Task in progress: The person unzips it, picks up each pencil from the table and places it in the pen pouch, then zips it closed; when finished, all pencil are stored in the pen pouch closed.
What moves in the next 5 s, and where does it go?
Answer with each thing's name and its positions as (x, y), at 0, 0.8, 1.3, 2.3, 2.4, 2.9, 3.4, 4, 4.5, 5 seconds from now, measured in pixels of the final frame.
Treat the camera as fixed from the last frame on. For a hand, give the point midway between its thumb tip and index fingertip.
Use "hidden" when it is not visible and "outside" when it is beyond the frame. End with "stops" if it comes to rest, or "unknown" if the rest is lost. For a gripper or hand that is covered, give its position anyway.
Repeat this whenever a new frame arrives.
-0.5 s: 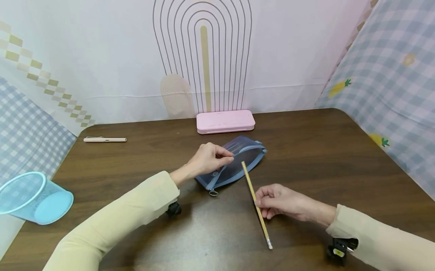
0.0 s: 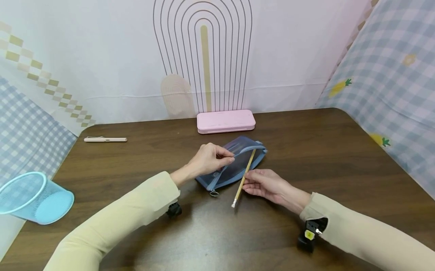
yellow pencil: (244, 178) (238, 168) hidden hidden hidden hidden hidden hidden hidden hidden
left hand: (236, 159) (236, 159) (236, 160) (224, 165) (215, 162) (200, 165) (201, 164) (206, 164) (207, 164) (201, 165)
right hand: (247, 177) (240, 167) (239, 172) (268, 159) (268, 159) (269, 160) (270, 157) (206, 185) (215, 179) (243, 171)

